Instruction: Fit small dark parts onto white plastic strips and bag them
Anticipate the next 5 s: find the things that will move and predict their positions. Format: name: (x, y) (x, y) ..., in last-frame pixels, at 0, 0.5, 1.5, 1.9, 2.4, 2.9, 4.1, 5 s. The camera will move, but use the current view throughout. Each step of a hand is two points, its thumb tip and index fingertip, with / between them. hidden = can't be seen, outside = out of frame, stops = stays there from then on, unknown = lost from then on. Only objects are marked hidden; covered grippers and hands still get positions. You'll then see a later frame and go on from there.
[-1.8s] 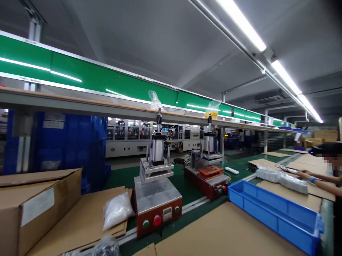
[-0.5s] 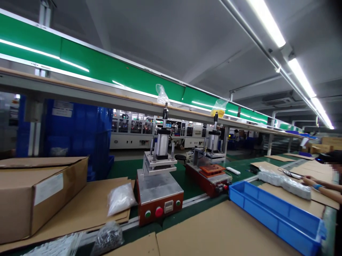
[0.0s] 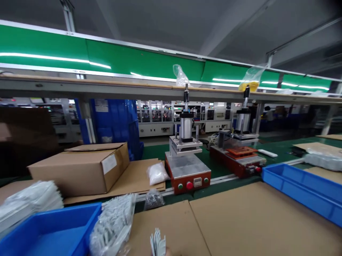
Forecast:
bunch of white plastic strips: hidden (140, 254) (121, 254) (121, 254) (126, 254) outside outside outside

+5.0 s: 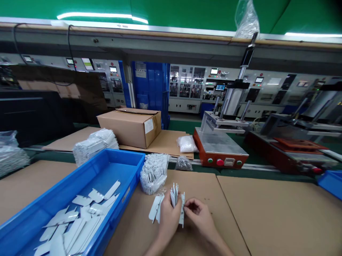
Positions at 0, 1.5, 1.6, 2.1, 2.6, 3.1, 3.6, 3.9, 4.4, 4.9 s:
bunch of white plastic strips: (174, 197) (174, 195) (173, 195) (178, 197) (181, 198) (173, 195) (187, 207) (180, 198) (181, 197) (178, 198)
white plastic strip: (182, 210) (183, 204) (183, 203) (186, 209) (187, 211) (174, 214) hidden hidden hidden hidden
left hand: (181, 195)/(180, 196) (181, 194)/(180, 189) (182, 195)/(180, 190) (186, 199)/(185, 193) (188, 202)/(187, 197) (171, 199)/(174, 194) (189, 208)/(193, 209) (188, 200)/(188, 205) (186, 199)/(188, 201) (185, 197)/(186, 200)
right hand: (185, 208)/(186, 207) (190, 206)/(190, 209) (190, 206)/(189, 209) (191, 210)/(191, 213) (191, 214)/(191, 217) (210, 197)/(209, 196) (193, 203)/(194, 208) (193, 200)/(192, 202) (193, 202)/(191, 203) (189, 204)/(189, 204)

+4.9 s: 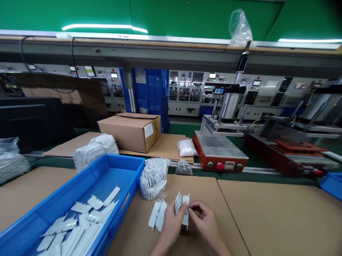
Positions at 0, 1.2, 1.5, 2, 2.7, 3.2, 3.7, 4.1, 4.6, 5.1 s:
bunch of white plastic strips: (178, 204) (182, 206) (180, 204) (177, 202) (176, 203) (181, 207) (183, 209) (181, 207) (179, 204) (181, 207)
left hand: (185, 202)/(186, 206) (187, 205)/(189, 210) (185, 203)/(187, 208) (184, 201)/(184, 206) (179, 204)/(179, 208) (182, 210)/(182, 212) (184, 212)/(185, 215) (185, 210)/(186, 210) (187, 206)/(187, 209) (188, 208)/(188, 216)
right hand: (189, 209)/(189, 210) (191, 209)/(193, 209) (188, 214)/(189, 214) (190, 209)/(190, 212) (197, 206)/(197, 210) (195, 210)/(195, 213) (192, 214)/(191, 213) (192, 207)/(193, 212) (193, 207)/(191, 202) (192, 211)/(190, 212)

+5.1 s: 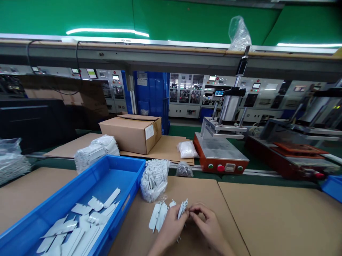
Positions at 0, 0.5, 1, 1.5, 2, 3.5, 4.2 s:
bunch of white plastic strips: (182, 209) (178, 206) (179, 207) (179, 207) (179, 207) (172, 201) (178, 217)
left hand: (189, 210)/(189, 218) (186, 204)/(185, 206) (186, 205)/(186, 208) (186, 204)/(185, 208) (186, 206)/(185, 211) (175, 205)/(176, 205) (178, 231)/(176, 225)
right hand: (193, 213)/(191, 214) (192, 212)/(190, 214) (189, 213)/(189, 214) (192, 209)/(191, 210) (190, 214)/(191, 218) (198, 211)/(197, 215) (200, 205)/(202, 206)

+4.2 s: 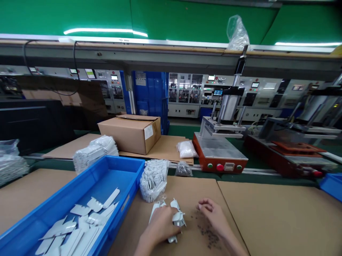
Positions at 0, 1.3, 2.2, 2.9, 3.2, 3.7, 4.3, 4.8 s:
bunch of white plastic strips: (177, 217) (181, 208) hidden (177, 205) (178, 205) (179, 205) (177, 204) (176, 203)
left hand: (178, 230)/(176, 225) (190, 207)/(189, 213) unknown
right hand: (199, 204)/(201, 205) (191, 211)/(190, 211) (189, 212)/(185, 214) (190, 211)/(188, 210) (189, 211)/(187, 212) (191, 207)/(192, 206) (191, 209)/(191, 214) (196, 206)/(198, 211)

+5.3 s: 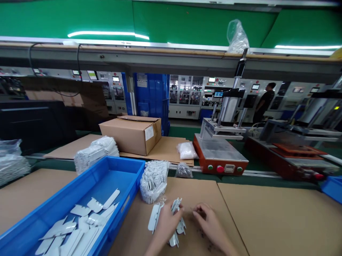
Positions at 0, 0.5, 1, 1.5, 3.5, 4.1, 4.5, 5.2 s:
left hand: (181, 208)/(183, 210) (187, 209)/(189, 215) (185, 204)/(182, 209) (187, 206)/(186, 212) (187, 208)/(185, 199) (182, 207)/(181, 196) (178, 208)/(180, 202) (188, 209)/(189, 214)
right hand: (195, 214)/(195, 215) (193, 213)/(190, 212) (188, 215)/(186, 216) (189, 212)/(191, 211) (192, 212)/(192, 219) (200, 206)/(202, 211) (199, 219)/(198, 219) (192, 212)/(192, 211)

